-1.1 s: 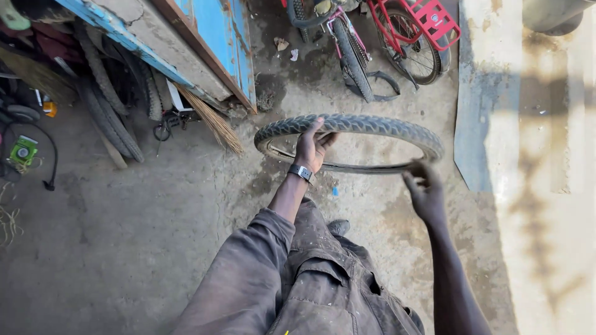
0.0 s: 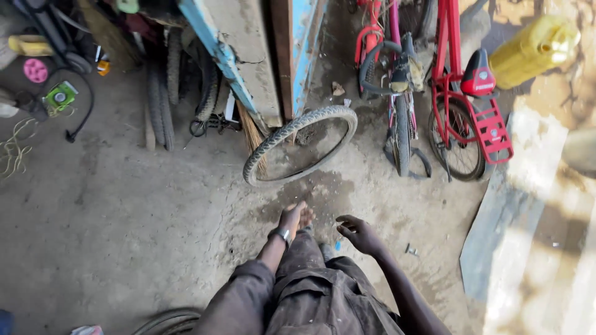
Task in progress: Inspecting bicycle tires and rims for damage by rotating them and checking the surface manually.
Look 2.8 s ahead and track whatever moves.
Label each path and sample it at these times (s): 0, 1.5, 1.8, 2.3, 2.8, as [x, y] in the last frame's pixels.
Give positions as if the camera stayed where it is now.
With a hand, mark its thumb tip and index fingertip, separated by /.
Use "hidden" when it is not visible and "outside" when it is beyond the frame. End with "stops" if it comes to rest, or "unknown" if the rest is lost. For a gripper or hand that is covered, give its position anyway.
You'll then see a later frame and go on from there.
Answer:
left hand: [306, 200]/[308, 206] outside outside outside outside
right hand: [338, 226]/[336, 218] outside outside outside outside

